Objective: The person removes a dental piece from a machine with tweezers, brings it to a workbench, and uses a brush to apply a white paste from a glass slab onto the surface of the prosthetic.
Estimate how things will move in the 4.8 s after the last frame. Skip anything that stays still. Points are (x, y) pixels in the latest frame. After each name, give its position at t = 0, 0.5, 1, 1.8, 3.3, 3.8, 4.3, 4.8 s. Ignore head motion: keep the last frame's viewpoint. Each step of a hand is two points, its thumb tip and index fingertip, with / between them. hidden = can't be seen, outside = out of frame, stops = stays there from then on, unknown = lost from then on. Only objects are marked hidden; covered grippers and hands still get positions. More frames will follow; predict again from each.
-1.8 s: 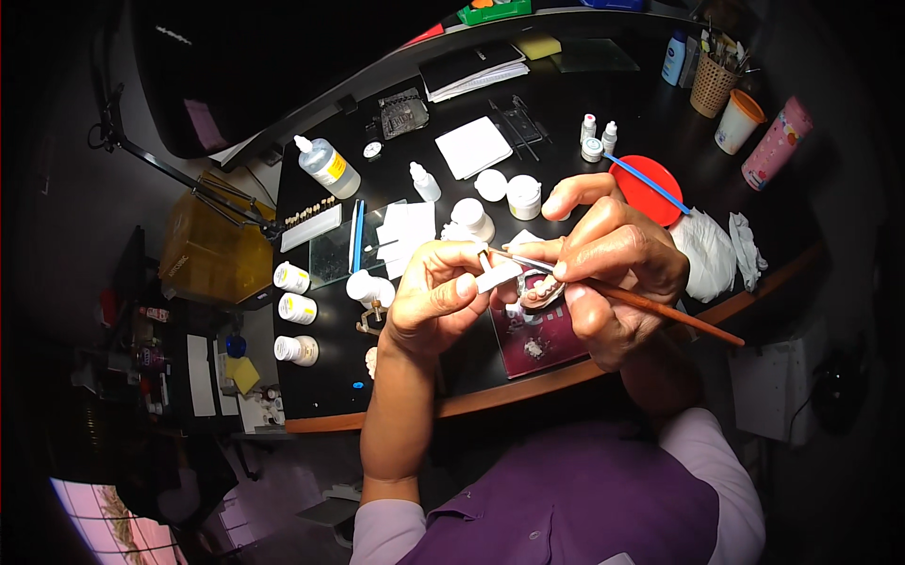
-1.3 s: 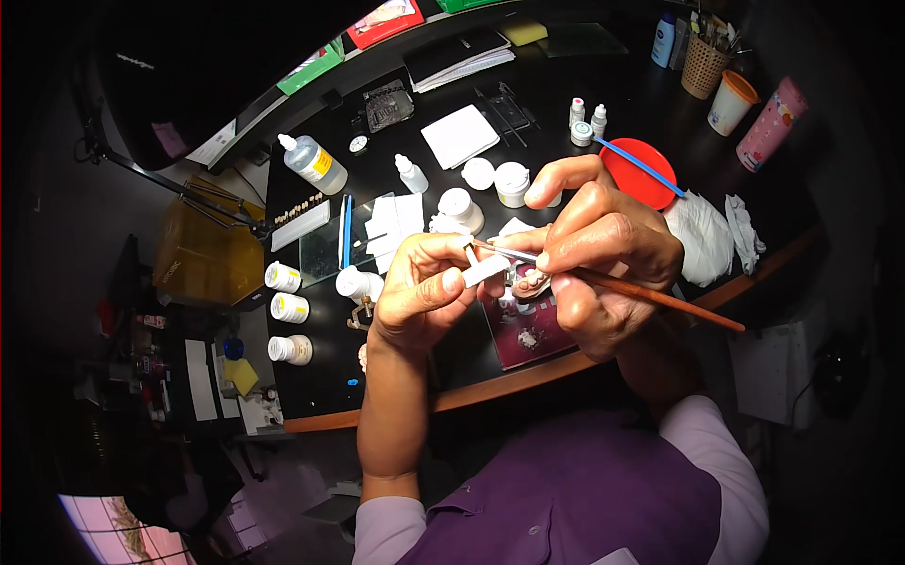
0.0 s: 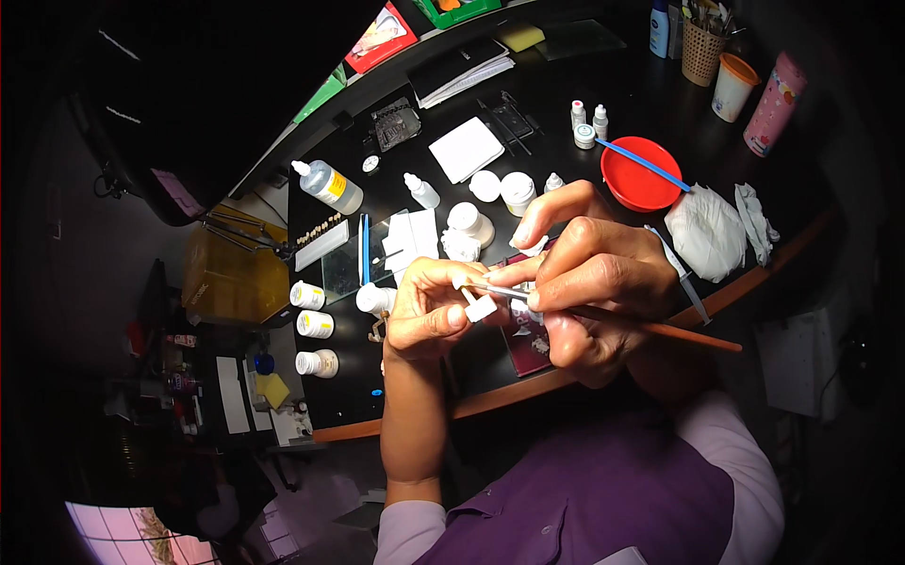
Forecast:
brush with brown wooden handle: (605, 315) (605, 294) (608, 290) (598, 278) (587, 278) stops
dental crown on white peg holder: (477, 302) (482, 292) (493, 287) (497, 276) (496, 242) (493, 242) (491, 241) (498, 242)
left hand: (449, 317)/(484, 280) (450, 309)/(490, 271) (461, 304)/(496, 283) (467, 293)/(498, 269) (503, 252)/(494, 253) (499, 252)/(495, 258) (494, 251)/(496, 257) (510, 253)/(493, 249)
right hand: (558, 301)/(542, 293) (562, 279)/(552, 279) (571, 278)/(558, 269) (568, 283)/(558, 262) (570, 266)/(565, 245) (568, 261)/(563, 243) (562, 264)/(560, 244) (571, 273)/(566, 247)

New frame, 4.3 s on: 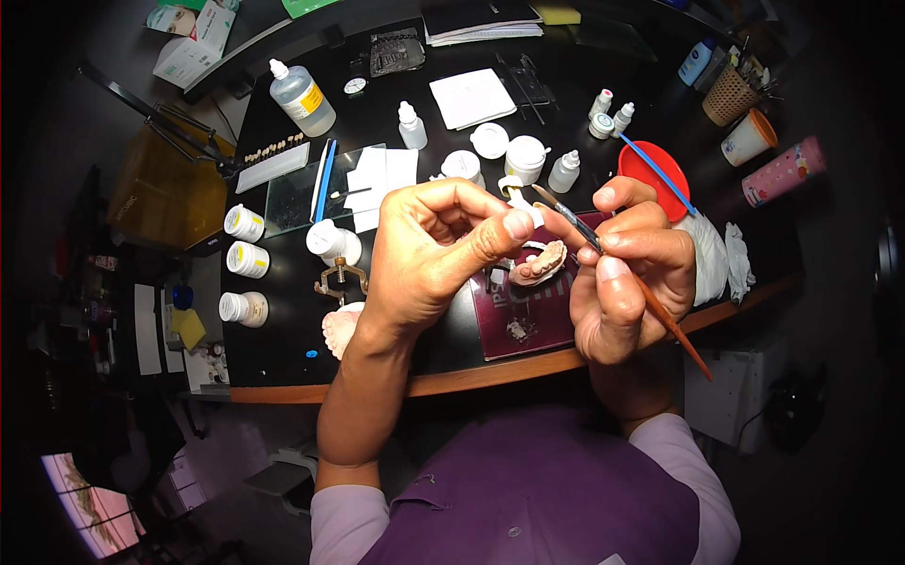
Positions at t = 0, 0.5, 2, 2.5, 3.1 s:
dental crown on white peg holder: (520, 203) (527, 207) (513, 209) (513, 210) (502, 208)
left hand: (525, 217)/(517, 224) (543, 224)/(512, 213) (534, 230)/(481, 213) (535, 233)/(481, 213) (524, 225)/(469, 215)

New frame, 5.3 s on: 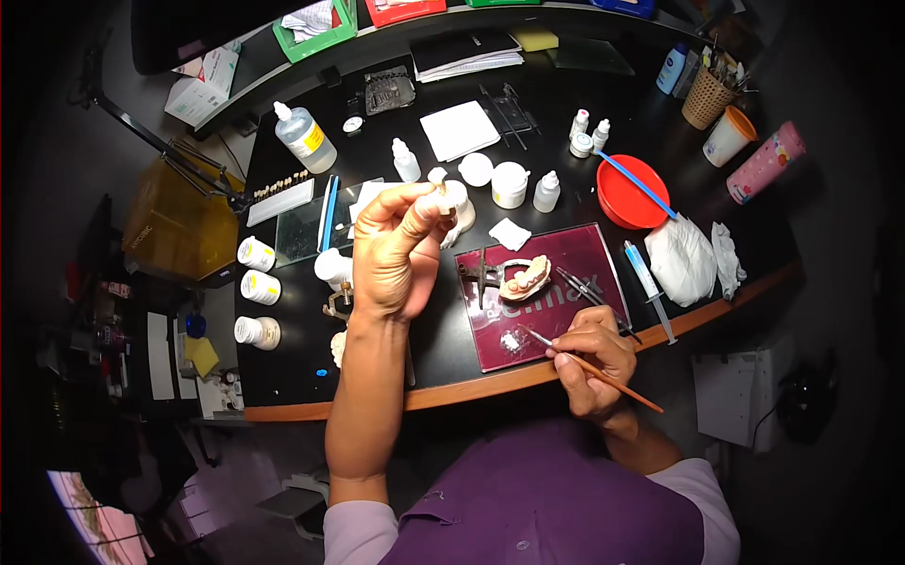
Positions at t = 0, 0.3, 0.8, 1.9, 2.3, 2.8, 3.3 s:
brush with brown wooden handle: (594, 371) (590, 374) (591, 376) (584, 368) (619, 345) (587, 316) (585, 317)
dental crown on white peg holder: (444, 194) (433, 193) (452, 176) (457, 192) (475, 222) (481, 255) (484, 259)
left hand: (425, 208)/(420, 186) (403, 206)/(414, 185) (378, 193)/(414, 164) (421, 209)/(448, 181) (461, 245)/(446, 203) (481, 274)/(485, 220) (474, 288)/(482, 231)
right hand: (562, 348)/(558, 340) (554, 352)/(554, 345) (555, 359)/(552, 353) (553, 354)/(552, 350) (594, 328)/(592, 316) (546, 286)/(547, 270) (547, 290)/(551, 271)

